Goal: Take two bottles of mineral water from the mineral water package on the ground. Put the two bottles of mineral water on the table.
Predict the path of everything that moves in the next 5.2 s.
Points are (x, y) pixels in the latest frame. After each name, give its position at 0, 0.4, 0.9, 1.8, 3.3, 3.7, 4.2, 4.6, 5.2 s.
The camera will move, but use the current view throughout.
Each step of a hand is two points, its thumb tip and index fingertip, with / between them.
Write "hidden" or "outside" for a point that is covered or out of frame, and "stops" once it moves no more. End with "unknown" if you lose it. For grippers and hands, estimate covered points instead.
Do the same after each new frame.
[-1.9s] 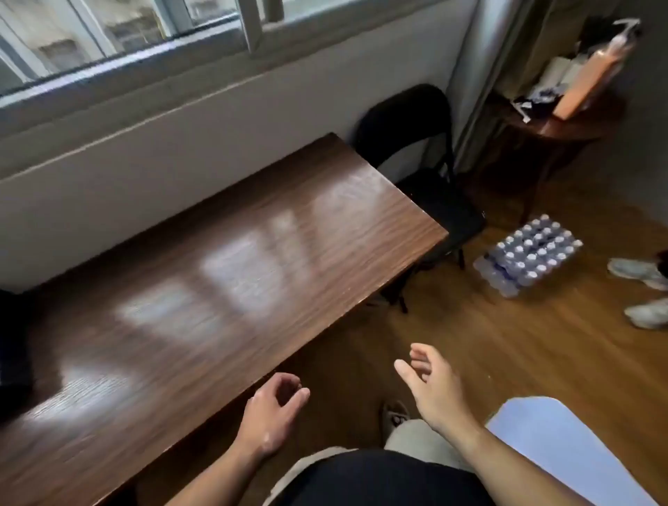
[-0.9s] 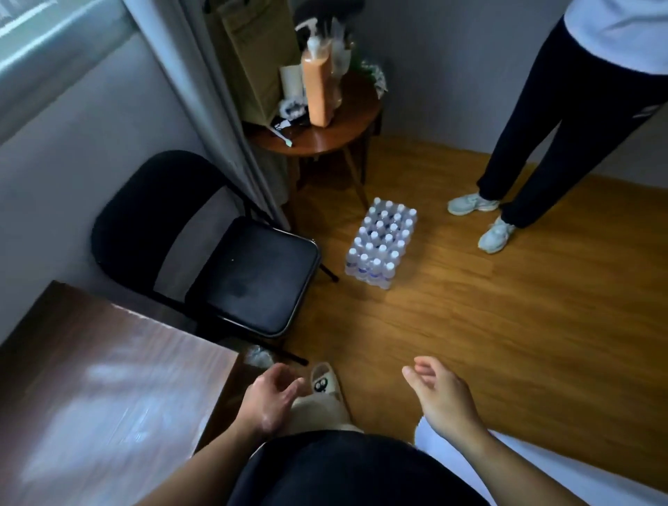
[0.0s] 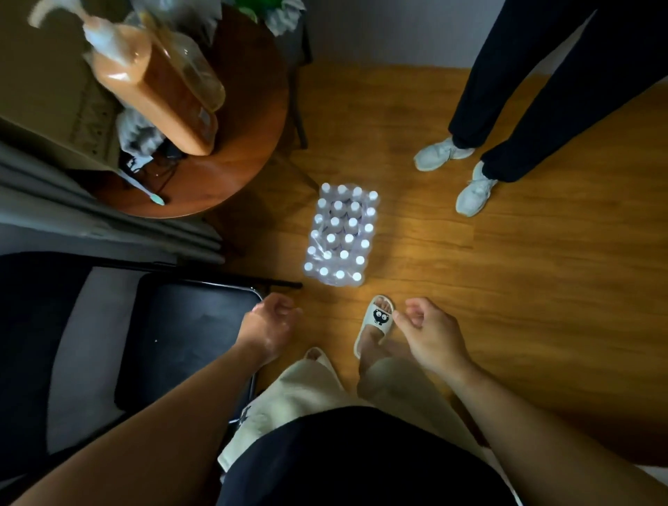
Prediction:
water bottle with white cap and blue label: (331, 241) (331, 241) (331, 241) (330, 234) outside outside outside outside outside
water bottle with white cap and blue label: (349, 241) (349, 241) (349, 241) (348, 234) outside outside outside outside outside
left hand: (300, 307)/(293, 304) (322, 243)/(315, 239) (331, 242)/(326, 233) (331, 236)/(327, 231) outside outside outside outside outside
right hand: (394, 313)/(401, 306) (379, 251)/(384, 244) (350, 241)/(353, 238) (350, 237)/(350, 230) outside outside outside outside outside

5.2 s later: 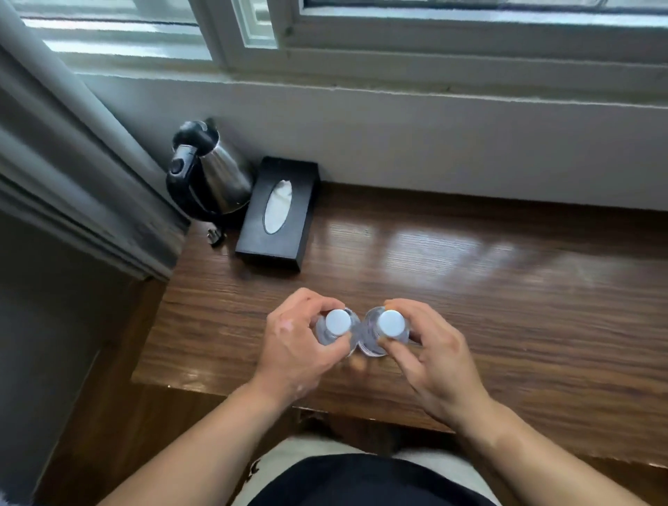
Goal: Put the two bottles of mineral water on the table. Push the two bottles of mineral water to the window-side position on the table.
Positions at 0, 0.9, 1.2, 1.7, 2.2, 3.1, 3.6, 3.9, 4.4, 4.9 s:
water bottle with white cap and blue label: (338, 330) (321, 312) (323, 312) (324, 306) (327, 304) (327, 302) (329, 263) (330, 234) (324, 200) (327, 177)
water bottle with white cap and blue label: (384, 331) (364, 320) (367, 320) (369, 310) (370, 311) (372, 304) (370, 264) (370, 235) (362, 201) (363, 178)
left hand: (352, 332)/(344, 313) (332, 321)/(326, 288) (329, 344)/(323, 289) (349, 340)/(321, 298) (335, 341)/(325, 302) (338, 338)/(325, 309) (341, 298)/(320, 274) (340, 270)/(321, 250) (335, 229)/(314, 210) (336, 208)/(316, 193)
right hand: (382, 337)/(384, 308) (351, 332)/(371, 295) (351, 343)/(370, 296) (352, 344)/(364, 303) (351, 346)/(365, 313) (353, 342)/(366, 310) (355, 303)/(364, 272) (355, 271)/(362, 244) (348, 237)/(356, 210) (349, 213)/(361, 183)

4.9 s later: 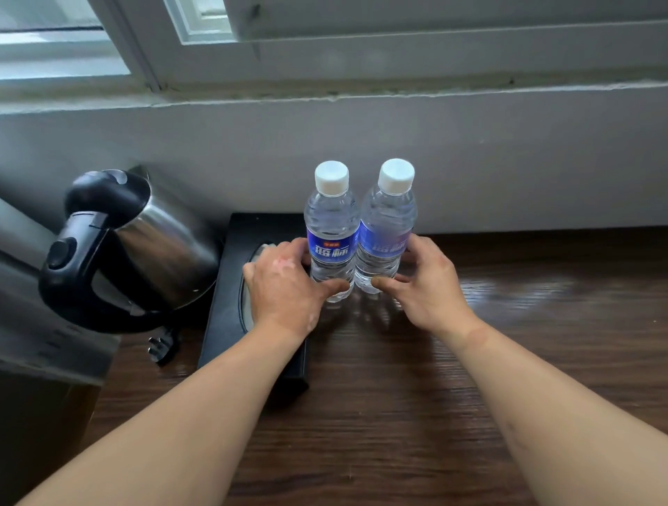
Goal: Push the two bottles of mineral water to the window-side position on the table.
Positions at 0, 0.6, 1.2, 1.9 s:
water bottle with white cap and blue label: (332, 234) (331, 203) stops
water bottle with white cap and blue label: (385, 227) (382, 203) (382, 196) (382, 197)
left hand: (352, 278)/(318, 260) (350, 242)/(316, 226) (351, 237)/(317, 218) (347, 236)/(315, 221)
right hand: (372, 281)/(382, 235) (370, 255)/(388, 221) (369, 246)/(390, 208) (371, 246)/(389, 213)

